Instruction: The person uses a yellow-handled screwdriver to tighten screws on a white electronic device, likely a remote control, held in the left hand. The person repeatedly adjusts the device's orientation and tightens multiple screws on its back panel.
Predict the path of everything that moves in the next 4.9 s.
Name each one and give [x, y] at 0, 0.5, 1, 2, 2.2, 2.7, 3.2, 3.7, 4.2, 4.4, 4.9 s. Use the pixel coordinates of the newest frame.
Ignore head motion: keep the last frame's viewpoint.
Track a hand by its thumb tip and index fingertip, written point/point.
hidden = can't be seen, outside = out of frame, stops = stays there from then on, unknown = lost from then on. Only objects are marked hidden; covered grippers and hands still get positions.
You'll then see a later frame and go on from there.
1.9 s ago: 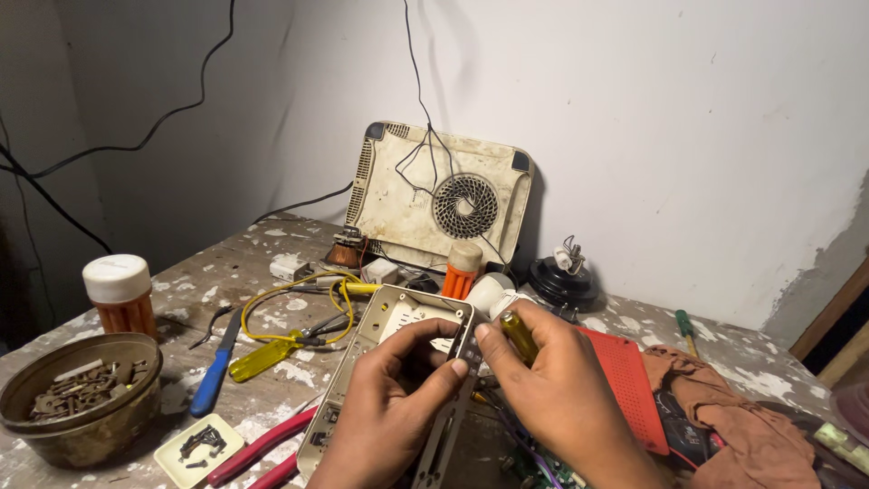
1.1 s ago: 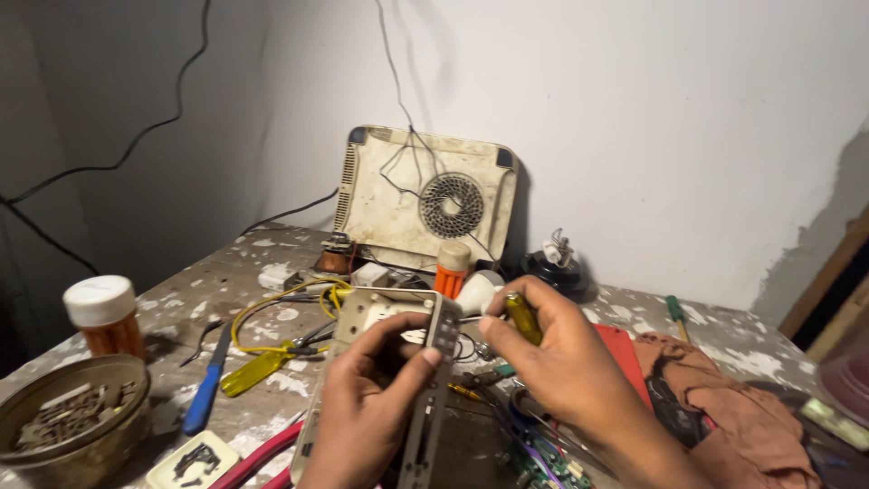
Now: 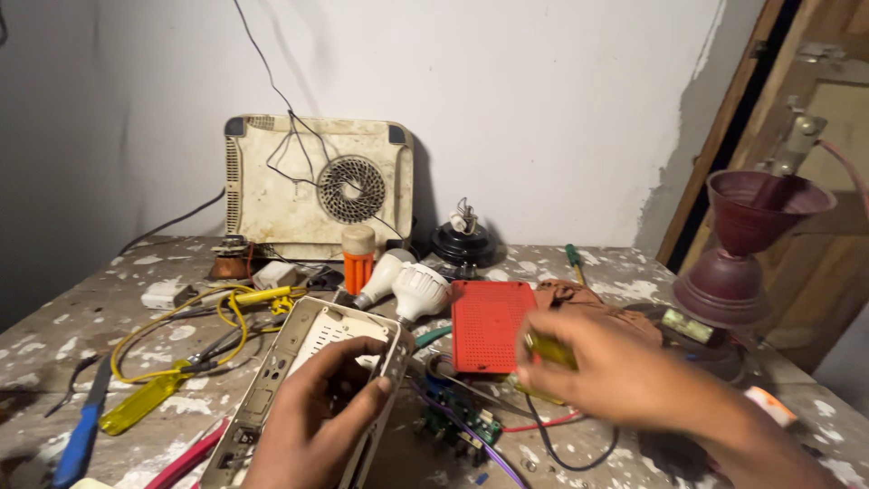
white plastic device casing with circuit board: [310, 401] [310, 418] [304, 421] [318, 396] [321, 396] [320, 388] [323, 385] [332, 379] [382, 371] [394, 367] [406, 346]
small yellow-handled screwdriver: [549, 349] [584, 458] [572, 418] [449, 335] [451, 331] [448, 324] [454, 321] [455, 316] [470, 307] [480, 303] [503, 290]
small metal screw: [474, 425] outside outside hidden hidden hidden hidden hidden hidden hidden hidden
left hand: [385, 386]/[381, 352] [409, 408]/[406, 380] [405, 416]/[403, 392] [410, 370]/[398, 343] [395, 344]/[399, 334] [390, 336]/[394, 326] [393, 335]/[395, 321] [402, 341]/[403, 320] [313, 323]/[308, 301] [297, 329]/[282, 314] [382, 363]/[338, 336]
right hand: [533, 381]/[544, 369] [566, 484]/[569, 467] [547, 432]/[553, 419] [413, 340]/[415, 324] [417, 337]/[416, 322] [414, 331]/[415, 315] [416, 328]/[416, 311] [427, 325]/[423, 306] [454, 316]/[447, 311] [461, 307]/[453, 313] [483, 289]/[474, 293]

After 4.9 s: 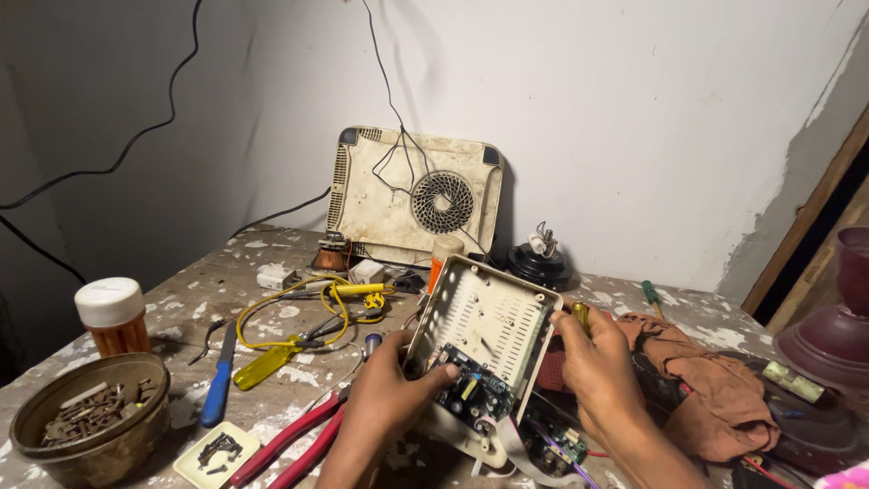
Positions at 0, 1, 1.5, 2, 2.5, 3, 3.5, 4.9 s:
white plastic device casing with circuit board: [479, 356] [458, 341] [462, 364] [458, 369] [452, 387] [447, 343] [380, 290] [401, 310]
small yellow-handled screwdriver: [580, 318] [553, 338] [553, 344] [553, 344] [542, 358] [545, 365] [527, 363] [425, 361]
left hand: [457, 368]/[416, 337] [392, 386]/[385, 354] [395, 396]/[388, 366] [391, 398]/[383, 367] [375, 423]/[390, 379] [363, 362]/[366, 339] [354, 328]/[331, 312] [382, 346]/[352, 349]
right hand: [560, 314]/[550, 316] [528, 361]/[525, 312] [519, 356]/[525, 321] [524, 362]/[524, 313] [551, 380]/[510, 333] [503, 367]/[509, 329] [502, 366]/[505, 350] [415, 384]/[430, 345]

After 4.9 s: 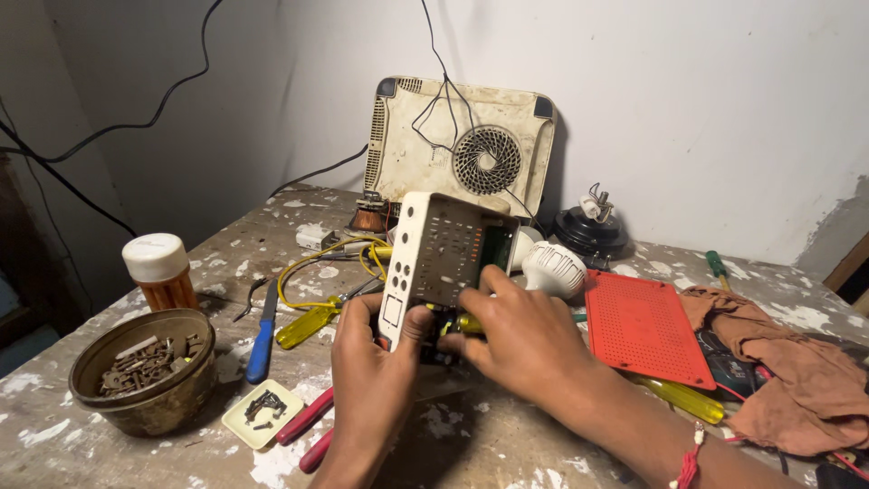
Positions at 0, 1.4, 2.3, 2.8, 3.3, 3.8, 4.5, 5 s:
white plastic device casing with circuit board: [445, 272] [399, 258] [400, 281] [364, 290] [336, 299] [340, 302] [331, 307] [324, 302]
small yellow-handled screwdriver: [468, 325] [490, 336] [516, 287] [516, 305] [448, 377] [421, 383] [701, 441] outside
left hand: [426, 308]/[395, 309] [362, 297]/[345, 296] [338, 279]/[379, 291] [325, 281]/[354, 294] [310, 293]/[329, 301] [304, 297]/[333, 309] [295, 295]/[324, 313] [288, 304]/[315, 322]
right hand: [458, 348]/[474, 309] [455, 340]/[466, 299] [487, 291]/[484, 301] [475, 310]/[509, 281] [428, 393]/[430, 378] [421, 402]/[425, 381] [667, 450]/[677, 455] outside/[684, 484]

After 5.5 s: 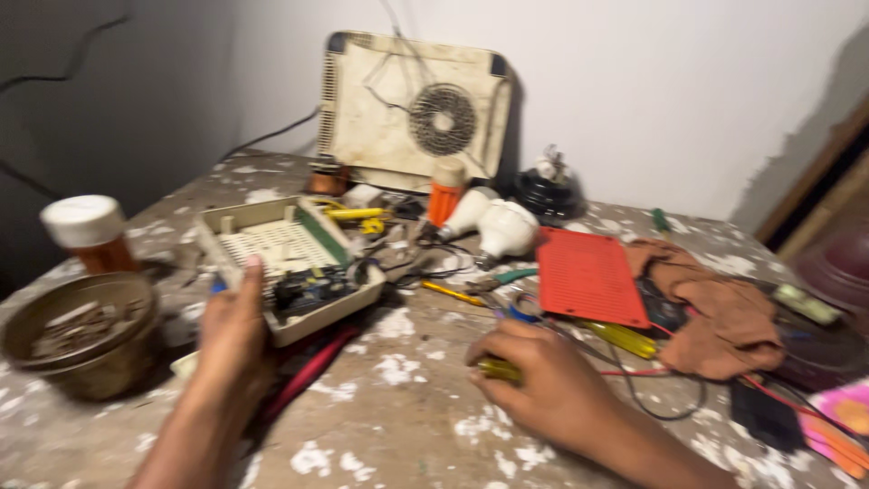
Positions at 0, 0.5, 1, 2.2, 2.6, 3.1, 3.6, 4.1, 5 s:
white plastic device casing with circuit board: [291, 266] [312, 264] [335, 260] [399, 294] [411, 296] [416, 308] [422, 303] [471, 294] [496, 301]
small yellow-handled screwdriver: [498, 369] [440, 327] [575, 327] [501, 322] [517, 301] [511, 309] [520, 302] [579, 295] [604, 302]
left hand: [250, 260]/[280, 281] [272, 262]/[300, 270] [275, 268]/[302, 279] [348, 286]/[365, 301] [360, 293]/[365, 268] [363, 301]/[367, 274] [370, 294]/[367, 283] [424, 248]/[425, 250] [425, 269]/[436, 257]
right hand: [484, 385]/[480, 363] [431, 342]/[441, 330] [550, 342]/[555, 334] [476, 330]/[488, 317] [491, 296]/[513, 290] [485, 310]/[480, 303] [481, 294]/[483, 294] [541, 279]/[541, 295] [575, 295]/[551, 295]

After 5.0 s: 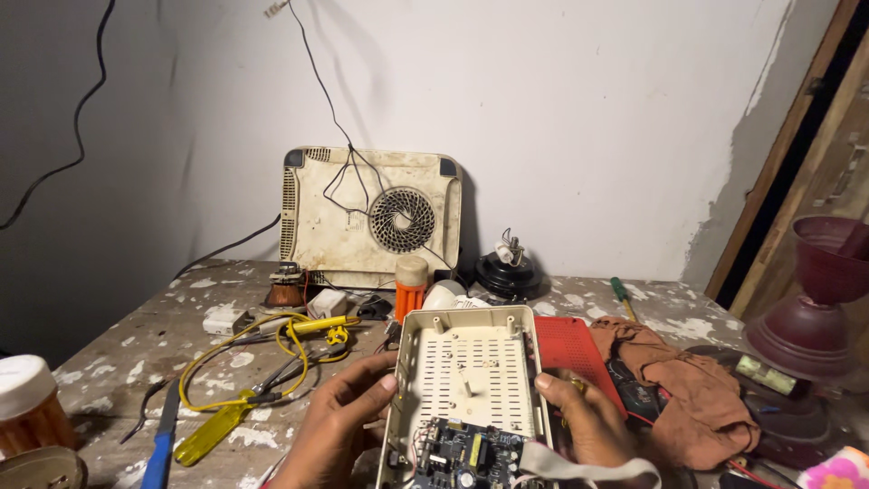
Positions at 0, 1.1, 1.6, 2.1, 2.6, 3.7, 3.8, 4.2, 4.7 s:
white plastic device casing with circuit board: [468, 401] [430, 416] [430, 432] [436, 432] [448, 421] [403, 383] [398, 383] [359, 388] [363, 381]
small yellow-handled screwdriver: [576, 387] [517, 448] [506, 445] [503, 437] [505, 444] [506, 298] [501, 302] [458, 296] [465, 293]
left hand: [391, 379]/[403, 360] [372, 397]/[383, 375] [375, 363]/[382, 341] [477, 385]/[473, 349] [469, 397]/[472, 337] [417, 342]/[411, 303] [409, 342]/[404, 302] [360, 332]/[355, 296] [365, 339]/[357, 300]
right hand: [546, 383]/[524, 384] [482, 440]/[492, 390] [474, 442]/[500, 350] [463, 430]/[495, 342] [470, 431]/[491, 345] [517, 291]/[507, 283] [511, 295]/[500, 287] [462, 295]/[456, 291] [472, 296]/[468, 285]

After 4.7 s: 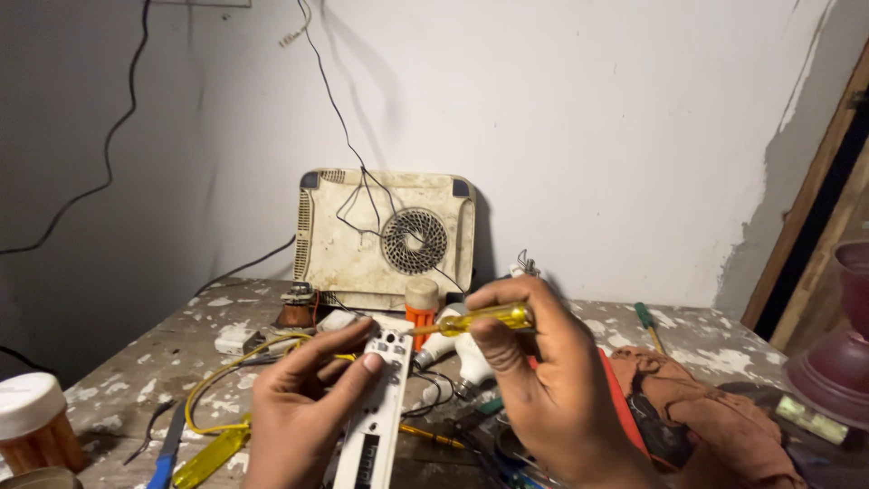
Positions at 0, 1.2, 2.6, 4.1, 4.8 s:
white plastic device casing with circuit board: [369, 410] [415, 407] [417, 420] [404, 421] [412, 424]
small yellow-handled screwdriver: [471, 322] [491, 323] [496, 306] [478, 307] [486, 312]
left hand: [372, 366]/[366, 325] [419, 379]/[405, 329] [422, 384]/[412, 330] [401, 377]/[389, 327] [412, 383]/[399, 333]
right hand: [477, 326]/[475, 314] [478, 324]/[480, 306] [514, 306]/[520, 240] [500, 304]/[510, 266] [506, 300]/[511, 250]

